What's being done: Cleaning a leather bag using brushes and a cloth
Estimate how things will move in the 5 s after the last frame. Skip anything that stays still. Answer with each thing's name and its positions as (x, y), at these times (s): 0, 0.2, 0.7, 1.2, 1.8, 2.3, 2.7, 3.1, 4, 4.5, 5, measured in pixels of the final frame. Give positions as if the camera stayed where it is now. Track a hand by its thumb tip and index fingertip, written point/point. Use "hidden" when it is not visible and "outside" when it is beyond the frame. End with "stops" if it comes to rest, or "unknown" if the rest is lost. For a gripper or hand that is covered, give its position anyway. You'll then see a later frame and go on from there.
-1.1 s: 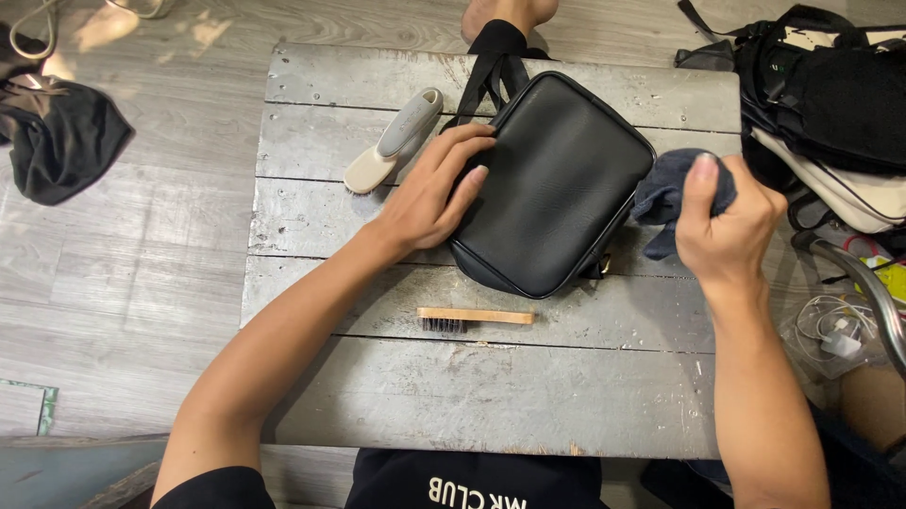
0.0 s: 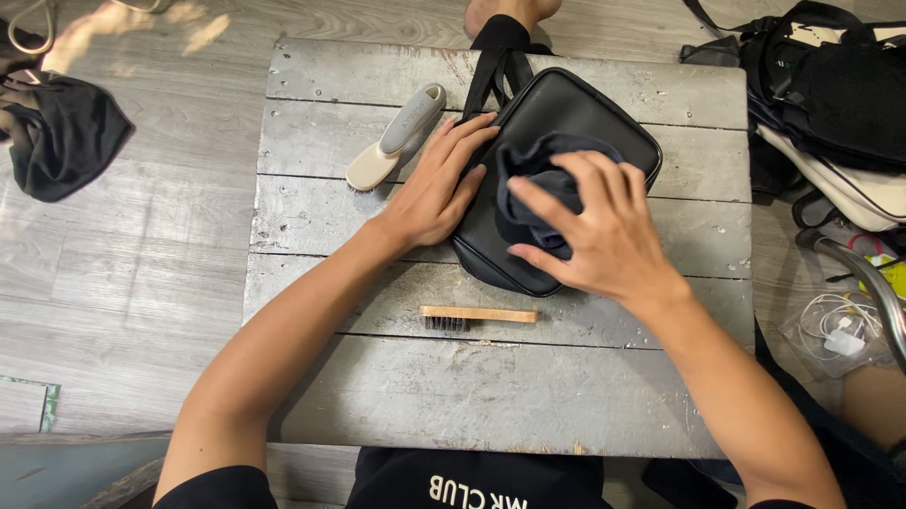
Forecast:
dark blue-gray cloth: (555, 187) (530, 190) (587, 147) (593, 153) (590, 179) (607, 146) (577, 133) (503, 201) (605, 242) (596, 81) (488, 168)
left hand: (481, 173)/(494, 129) (468, 157)/(484, 115) (479, 158)/(484, 140) (479, 159)/(483, 141) (478, 153)/(482, 138) (478, 157)/(481, 144) (478, 161)/(484, 147) (467, 154)/(480, 154) (476, 159)/(482, 153) (474, 158)/(481, 145) (466, 160)/(473, 158)
right hand: (510, 246)/(514, 179) (499, 232)/(495, 211) (555, 143)/(565, 127) (563, 148)/(578, 137) (569, 185)/(582, 170) (580, 144)/(594, 127) (542, 115)/(555, 101) (474, 207)/(479, 191) (594, 242)/(604, 234) (589, 71)/(605, 64) (472, 160)/(473, 144)

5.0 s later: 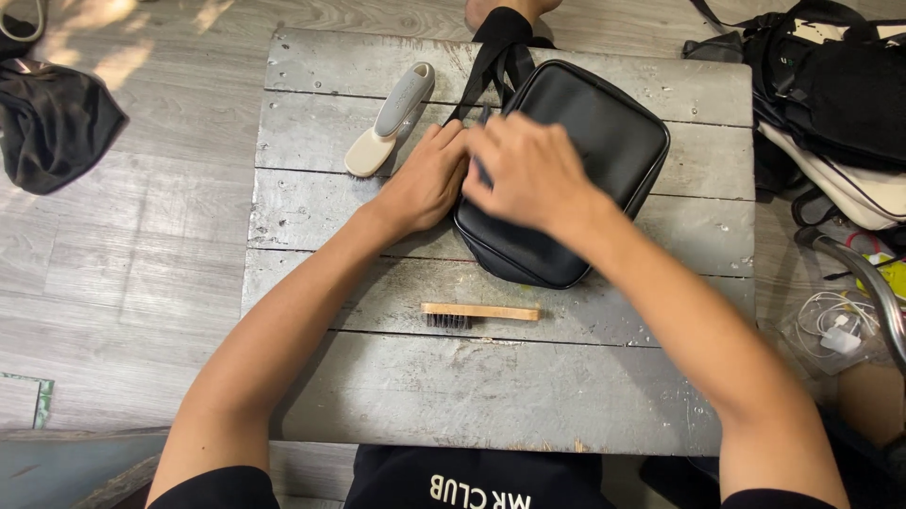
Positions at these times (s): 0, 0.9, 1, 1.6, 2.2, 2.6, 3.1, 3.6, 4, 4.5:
black leather shoulder bag: (562, 171) (570, 171) (569, 170) (573, 153) (527, 94) (493, 84) (534, 104) (567, 151) (573, 196) (583, 199)
dark blue-gray cloth: (495, 167) (692, 136) (698, 135) (718, 158) (717, 151) (707, 147) (720, 171) stops
left hand: (472, 158)/(479, 156) (495, 175)/(508, 135) (530, 277)/(558, 211) (533, 245)/(550, 203) (447, 158)/(448, 104) (394, 125)/(404, 83) (460, 173)/(461, 124) (441, 151)/(452, 115) (464, 162)/(483, 149) (520, 220)/(534, 188)
right hand: (478, 158)/(478, 142) (684, 133)/(696, 119) (698, 137)/(707, 109) (716, 153)/(729, 122) (716, 153)/(728, 120) (679, 149)/(687, 137) (583, 153)/(612, 82) outside (618, 53)/(626, 34) (579, 207)/(616, 146)

